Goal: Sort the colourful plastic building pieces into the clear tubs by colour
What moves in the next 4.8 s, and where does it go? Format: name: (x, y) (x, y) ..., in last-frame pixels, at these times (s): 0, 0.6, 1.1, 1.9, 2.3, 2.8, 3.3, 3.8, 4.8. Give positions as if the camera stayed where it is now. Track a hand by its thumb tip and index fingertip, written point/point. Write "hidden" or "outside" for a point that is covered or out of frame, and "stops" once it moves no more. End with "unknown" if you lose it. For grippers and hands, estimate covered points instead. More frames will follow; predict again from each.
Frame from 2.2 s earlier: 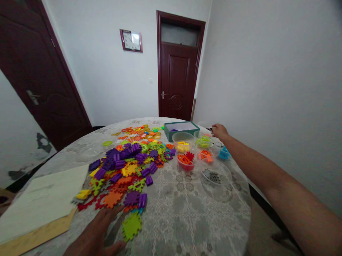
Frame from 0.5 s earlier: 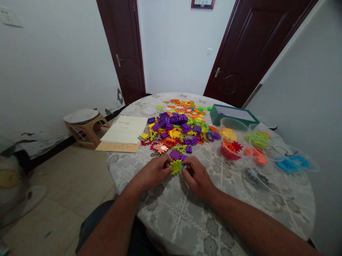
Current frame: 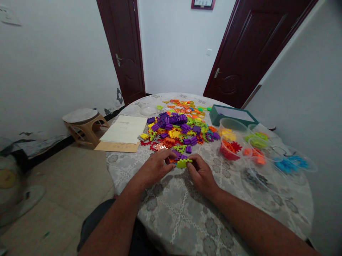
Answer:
lime green square piece: (183, 164) (193, 156) (191, 157) (190, 156) (190, 156) (263, 128) hidden hidden hidden
purple square piece: (176, 154) (177, 157) (176, 161) (171, 154) (170, 150) (170, 153) (170, 155) (171, 155) (180, 158)
purple ridged block: (183, 157) (183, 157) (183, 157) (183, 157) (183, 157) (183, 157) (183, 157) (185, 164) (188, 158)
left hand: (174, 165)/(177, 160) (174, 165)/(176, 158) (174, 169)/(175, 160) (169, 155)/(170, 155) (167, 150)/(167, 149) (165, 153)/(171, 149) (168, 155)/(171, 149) (168, 155)/(172, 151) (180, 162)/(182, 154)
right hand: (188, 164)/(186, 163) (195, 155)/(195, 153) (194, 156)/(193, 155) (193, 155)/(192, 156) (194, 157)/(189, 154) (266, 132)/(264, 124) (239, 135)/(236, 131) (182, 170)/(180, 158) (186, 162)/(186, 149)

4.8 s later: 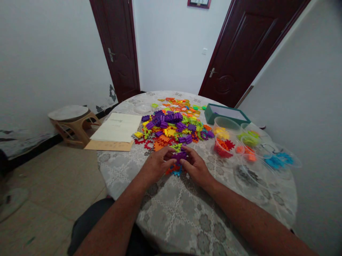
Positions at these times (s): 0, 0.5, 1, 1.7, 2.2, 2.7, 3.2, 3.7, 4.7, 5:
purple square piece: (175, 156) (185, 152) (182, 159) (184, 159) (212, 130) (224, 123) (230, 111) hidden hidden hidden
blue square frame piece: (177, 173) (177, 173) (174, 159) (177, 159) (177, 161) (177, 162) (177, 162) (179, 163) (187, 160) (208, 149)
orange triangle piece: (169, 171) (175, 169) (169, 161) (170, 159) (168, 157) (169, 157) (169, 157) (170, 158) (176, 156) (172, 151)
left hand: (175, 161)/(177, 152) (176, 177)/(177, 167) (175, 164)/(177, 153) (174, 161)/(175, 156) (172, 158)/(170, 154) (173, 158)/(172, 154) (173, 159)/(172, 155) (175, 160)/(172, 156) (184, 158)/(180, 152) (180, 153)/(173, 148)
right hand: (181, 160)/(181, 147) (186, 155)/(186, 148) (183, 160)/(182, 157) (184, 161)/(183, 158) (213, 133)/(212, 132) (222, 124)/(224, 123) (230, 114)/(229, 110) (224, 135)/(222, 134) (190, 159)/(187, 154) (212, 151)/(208, 145)

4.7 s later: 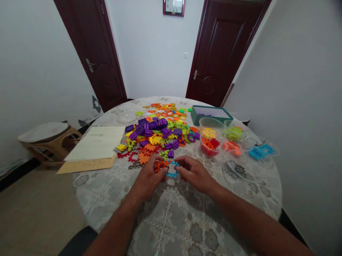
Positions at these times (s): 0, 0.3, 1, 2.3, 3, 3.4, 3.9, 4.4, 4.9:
blue square frame piece: (172, 169) (191, 155) (260, 148) hidden hidden hidden hidden hidden hidden
orange triangle piece: (161, 166) (157, 161) (164, 163) (219, 139) (233, 139) (233, 141) stops
purple ridged block: (171, 154) (171, 154) (171, 154) (171, 154) (171, 154) (171, 154) (171, 154) (171, 155) (175, 163)
orange square piece: hidden hidden hidden hidden hidden (145, 158) (145, 158) (148, 160) (156, 167)
left hand: (170, 167)/(166, 161) (166, 162)/(160, 157) (165, 165)/(164, 153) (156, 161)/(155, 156) (153, 160)/(153, 157) (144, 157)/(144, 154) (132, 157)/(131, 150) (151, 163)/(145, 154) (158, 174)/(156, 164)
right hand: (176, 168)/(174, 162) (196, 156)/(193, 150) (267, 140)/(261, 135) (228, 140)/(224, 136) (243, 142)/(239, 138) (241, 141)/(237, 138) (177, 167)/(172, 159) (169, 160)/(169, 150) (175, 167)/(169, 160)

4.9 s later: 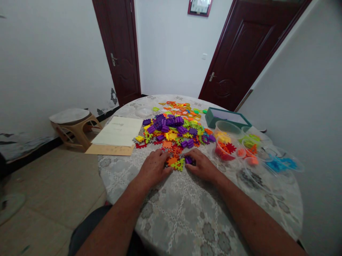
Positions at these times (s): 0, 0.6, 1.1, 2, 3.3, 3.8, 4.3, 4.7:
purple ridged block: (189, 161) (196, 145) (185, 145) (185, 149) (220, 109) (229, 105) hidden hidden
lime green triangle piece: (178, 164) (178, 164) (179, 168) (168, 155) (164, 151) (165, 152) (165, 151) (167, 154)
left hand: (172, 169)/(171, 158) (175, 171)/(177, 167) (171, 170)/(175, 168) (163, 157)/(166, 153) (160, 151)/(161, 149) (160, 151)/(162, 148) (160, 149)/(161, 146) (162, 152)/(163, 146)
right hand: (189, 165)/(183, 157) (194, 147)/(191, 144) (189, 146)/(186, 145) (181, 151)/(182, 149) (215, 113)/(217, 107) (222, 108)/(227, 99) (221, 106)/(222, 99) (182, 152)/(178, 147)

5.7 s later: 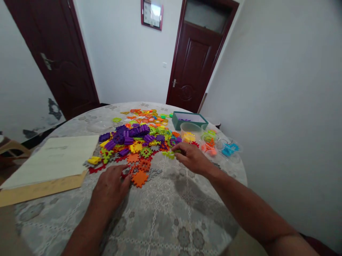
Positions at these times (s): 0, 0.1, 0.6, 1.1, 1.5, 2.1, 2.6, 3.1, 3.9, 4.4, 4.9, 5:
lime green triangle piece: (169, 154) (184, 145) (209, 134) hidden hidden hidden hidden hidden hidden hidden hidden hidden
orange square piece: (140, 178) (140, 178) (140, 178) (140, 178) (144, 182) (149, 167) (149, 165) (155, 163) (147, 173) (149, 174) (150, 170) (157, 168)
orange openwork piece: (145, 166) (145, 166) (145, 166) (145, 166) (145, 166) (145, 166) (143, 175) (147, 174) (143, 173) (144, 172) hidden hidden
left hand: (129, 175)/(128, 167) (129, 176)/(127, 168) (130, 177)/(129, 169) (134, 181)/(132, 171) (135, 183)/(131, 173) (137, 182)/(139, 173) (138, 181)/(138, 177) (141, 182)/(141, 176) (140, 181)/(146, 169) (137, 181)/(144, 162) (142, 173)/(141, 164) (138, 171)/(137, 165)
right hand: (177, 154)/(172, 152) (191, 143)/(185, 142) (215, 127)/(211, 126) (154, 182)/(151, 175) (148, 190)/(144, 174) (155, 172)/(151, 164) (155, 171)/(152, 166) (159, 164)/(160, 168) (153, 175)/(149, 166) (154, 175)/(151, 173) (156, 174)/(152, 166) (163, 170)/(158, 163)

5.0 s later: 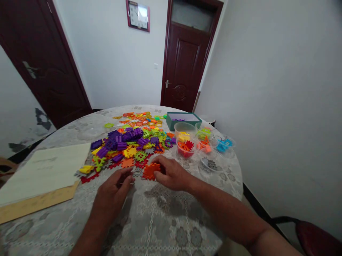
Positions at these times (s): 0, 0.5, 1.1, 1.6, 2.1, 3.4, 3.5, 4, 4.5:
orange square piece: (151, 171) (208, 134) (206, 139) (205, 142) stops
grey triangle piece: hidden (127, 187) (127, 187) (127, 187) (128, 192) (121, 183) (125, 184) (125, 181) (131, 179)
grey openwork piece: hidden (149, 177) (149, 177) (149, 177) (150, 180) (141, 178) (140, 179) (143, 171) (139, 177)
left hand: (133, 176)/(132, 170) (125, 174)/(124, 170) (116, 177)/(118, 172) (122, 194)/(121, 178) (123, 201)/(126, 189) (126, 186)/(130, 180) (129, 189)/(134, 180) (131, 183)/(132, 178) (136, 182)/(137, 177)
right hand: (158, 173)/(152, 166) (209, 135)/(208, 133) (200, 136)/(196, 134) (153, 181)/(151, 173) (149, 186)/(146, 179) (137, 185)/(139, 180) (136, 185)/(138, 181) (139, 176)/(134, 172) (133, 187)/(131, 170)

